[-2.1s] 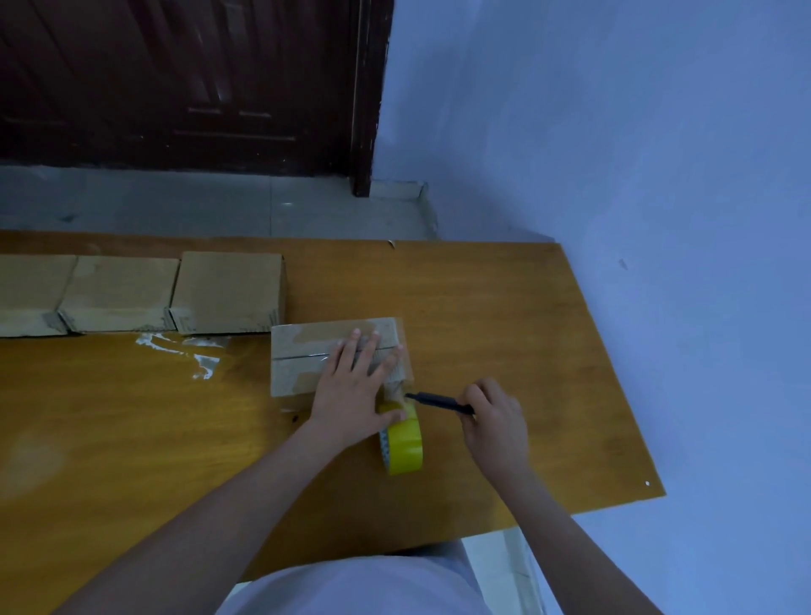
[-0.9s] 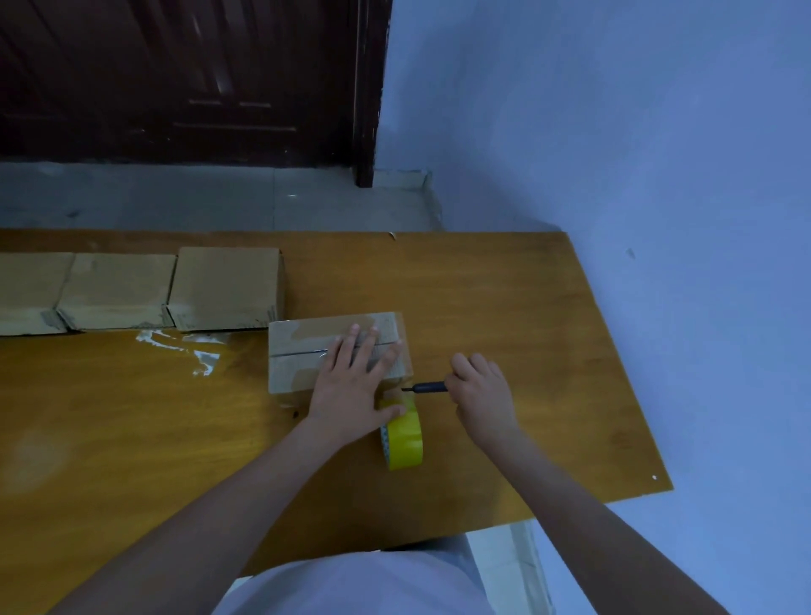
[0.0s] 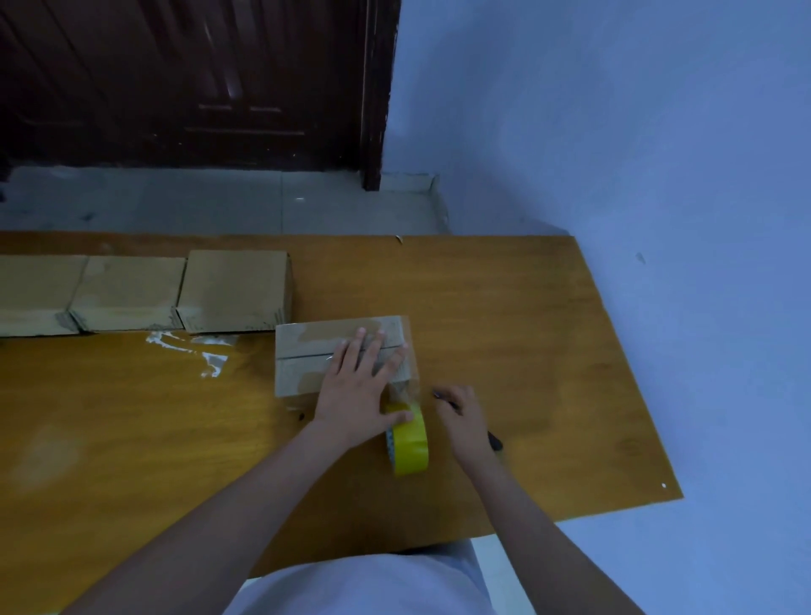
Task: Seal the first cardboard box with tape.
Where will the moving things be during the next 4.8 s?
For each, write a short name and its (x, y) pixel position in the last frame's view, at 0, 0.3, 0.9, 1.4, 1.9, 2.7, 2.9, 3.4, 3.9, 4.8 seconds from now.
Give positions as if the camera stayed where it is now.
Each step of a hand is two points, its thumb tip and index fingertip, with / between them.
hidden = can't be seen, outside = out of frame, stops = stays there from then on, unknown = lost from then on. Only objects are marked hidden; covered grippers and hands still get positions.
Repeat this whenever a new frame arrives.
small cardboard box: (342, 358) (341, 359) (341, 355) (338, 359) (336, 352) (332, 357) (334, 361) (333, 354) (336, 359) (374, 346)
yellow tape roll: (408, 440) (408, 443) (404, 445) (447, 414) (440, 410) (439, 409) (438, 408) (436, 410) (430, 414) (474, 418)
left hand: (419, 409)/(403, 336) (417, 400)/(402, 339) (404, 380)/(390, 357) (410, 375)/(383, 339) (410, 322)/(394, 307) (421, 328)/(409, 321) (406, 360)/(402, 363) (403, 387)/(399, 384) (408, 368)/(410, 370) (315, 319)/(310, 337)
right hand: (435, 400)/(428, 392) (405, 403)/(403, 410) (401, 425)/(396, 427) (447, 396)/(444, 390) (442, 393)/(438, 389) (438, 385)/(438, 382) (439, 385)/(437, 383) (439, 389)/(435, 386) (431, 390)/(426, 390) (454, 389)/(462, 397)

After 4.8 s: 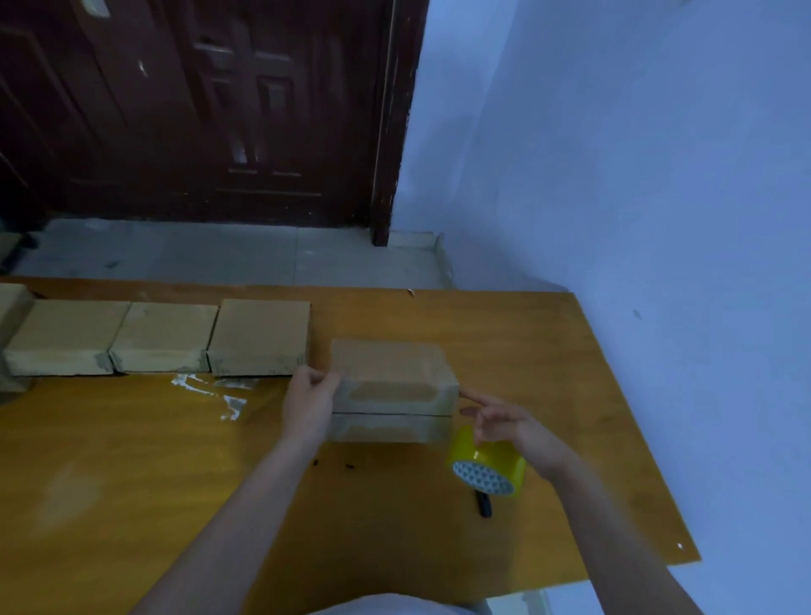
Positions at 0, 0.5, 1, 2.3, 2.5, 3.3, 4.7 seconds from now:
small cardboard box: (390, 391) (386, 400) (388, 411) stops
yellow tape roll: (488, 463) (472, 490) (505, 446) (497, 409) (497, 401) (507, 403) (467, 416)
left hand: (338, 363)/(332, 381) (324, 448)/(319, 394) (325, 366)/(326, 354) (343, 336)/(346, 351) (345, 350)/(352, 365) (330, 371)/(335, 381) (308, 385)/(310, 399)
right hand: (468, 433)/(475, 441) (452, 479)/(450, 481) (494, 423)/(503, 429) (455, 371)/(494, 373) (456, 374)/(492, 370) (473, 386)/(492, 380) (448, 384)/(457, 393)

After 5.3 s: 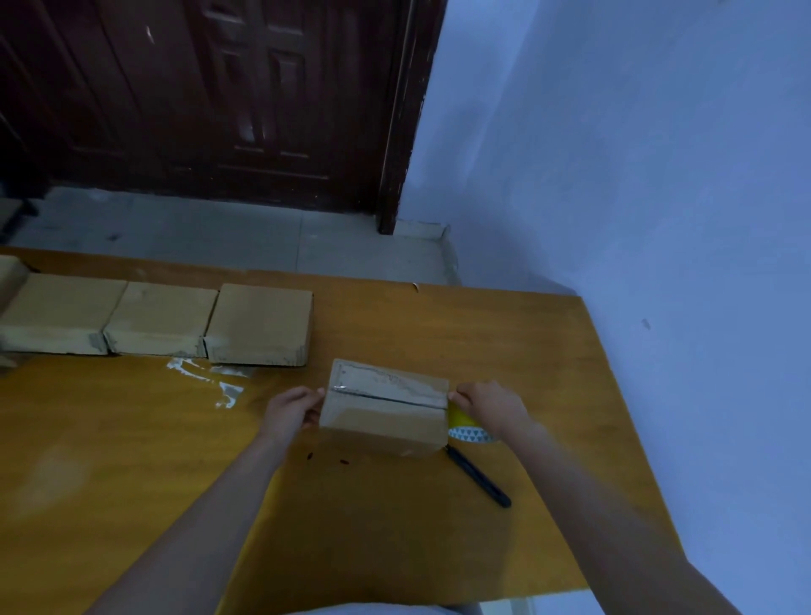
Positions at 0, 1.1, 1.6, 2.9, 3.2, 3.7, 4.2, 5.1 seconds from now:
small cardboard box: (385, 406) (365, 417) (366, 419) (382, 416) (385, 418) (384, 417) (377, 413) (365, 447)
yellow tape roll: (470, 422) (441, 470) (444, 489) (468, 489) (467, 488) (462, 489) (474, 489) (503, 448)
black utility knife: (478, 476) (478, 476) hidden (452, 428) (455, 425) (469, 430) stops
left hand: (323, 392)/(325, 407) (326, 378)/(307, 366) (393, 416)/(387, 415) (467, 468)/(397, 412) (468, 468)/(397, 413) (443, 453)/(395, 414) (411, 442)/(390, 418) (477, 398)/(459, 415)
right hand: (450, 388)/(461, 400) (437, 452)/(441, 467) (422, 453)/(443, 471) (470, 420)/(465, 426) (480, 420)/(461, 416) (437, 467)/(433, 463) (461, 473)/(463, 471) (486, 406)/(481, 389)

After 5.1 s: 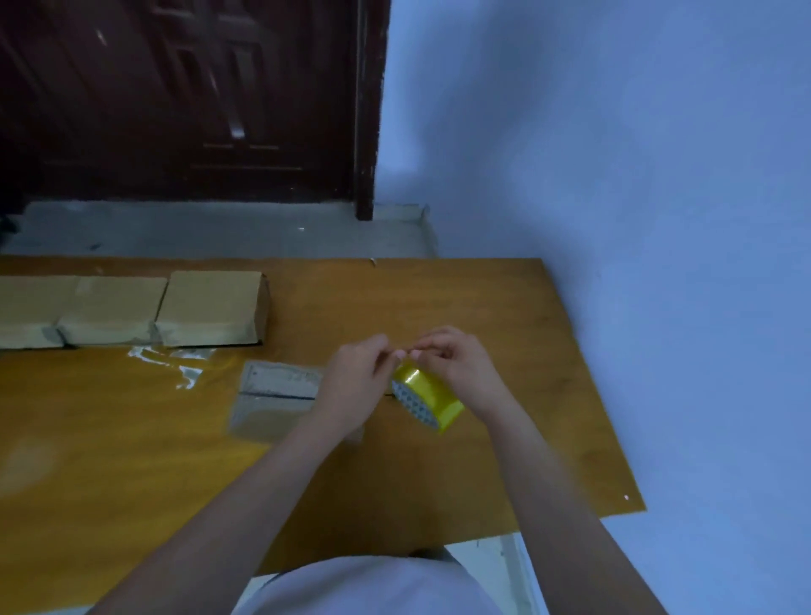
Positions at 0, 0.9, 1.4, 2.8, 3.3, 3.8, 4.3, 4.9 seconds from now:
small cardboard box: (294, 402) (294, 402) (294, 402) (294, 402) (287, 399) (302, 388) stops
yellow tape roll: (427, 394) (368, 479) (359, 487) (373, 461) (375, 436) (378, 445) (376, 446) (369, 444)
left hand: (399, 350)/(382, 367) (368, 331)/(352, 343) (372, 344)/(360, 362) (329, 340)/(335, 338) (361, 382)/(351, 351) (375, 392)/(360, 351) (373, 399)/(359, 346) (373, 391)/(344, 377)
right hand: (410, 357)/(407, 343) (368, 441)/(369, 476) (361, 458)/(365, 489) (366, 436)/(361, 453) (362, 416)/(362, 430) (372, 417)/(370, 429) (366, 406)/(363, 430) (369, 407)/(361, 426)

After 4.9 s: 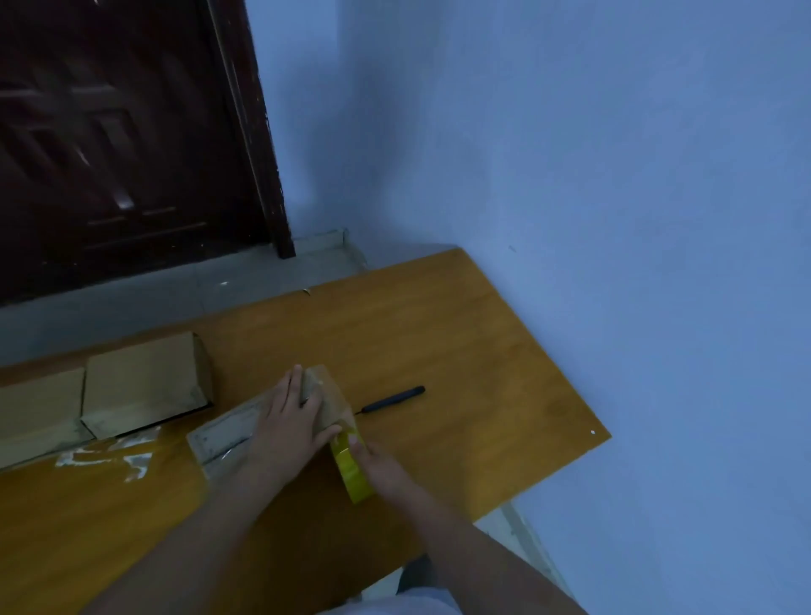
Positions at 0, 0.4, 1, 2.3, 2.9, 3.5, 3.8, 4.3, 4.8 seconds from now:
small cardboard box: (264, 429) (269, 433) (268, 431) (266, 430) (267, 433) (248, 433) (246, 433) (238, 444) (237, 444)
yellow tape roll: (352, 464) (359, 473) (361, 467) (360, 468) (352, 470) (376, 462) (375, 464) stops
black utility knife: (392, 399) (392, 399) (392, 401) (396, 431) (423, 446) stops
left hand: (342, 410)/(311, 407) (351, 447)/(309, 402) (354, 444)/(310, 376) (356, 445)/(312, 373) (343, 413)/(311, 379) (319, 461)/(299, 404) (326, 387)/(297, 362) (307, 384)/(295, 378) (311, 377)/(305, 379)
right hand: (342, 427)/(340, 450) (350, 443)/(348, 465) (394, 414)/(386, 392) (387, 425)/(396, 416) (349, 444)/(346, 443) (372, 449)/(368, 445) (366, 447)/(364, 444) stops

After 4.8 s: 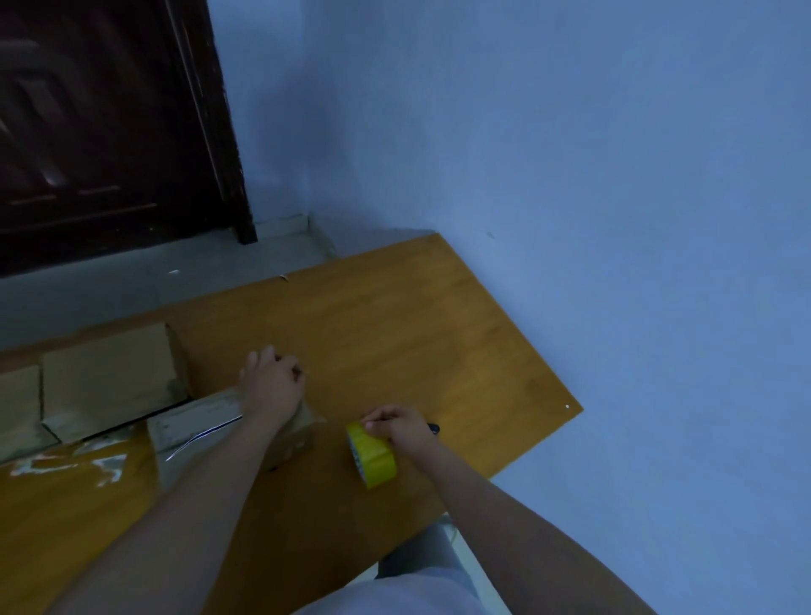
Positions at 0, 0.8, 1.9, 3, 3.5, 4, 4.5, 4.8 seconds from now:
small cardboard box: (228, 439) (232, 429) (234, 429) (251, 405) stops
yellow tape roll: (371, 454) (368, 451) (368, 448) (364, 385) (341, 369) (332, 358) (352, 416) (339, 414)
left hand: (301, 366)/(294, 368) (307, 430)/(298, 423) (317, 446)/(316, 419) (246, 434)/(270, 367) (327, 316)/(312, 330) (301, 298)/(286, 312) (283, 277)/(280, 289) (276, 307)/(270, 319)
right hand: (364, 428)/(363, 427) (358, 423)/(357, 423) (365, 424)/(361, 419) (359, 362)/(355, 361) (318, 316)/(304, 309) (313, 288)/(313, 255) (332, 357)/(369, 384) (328, 386)/(343, 415)

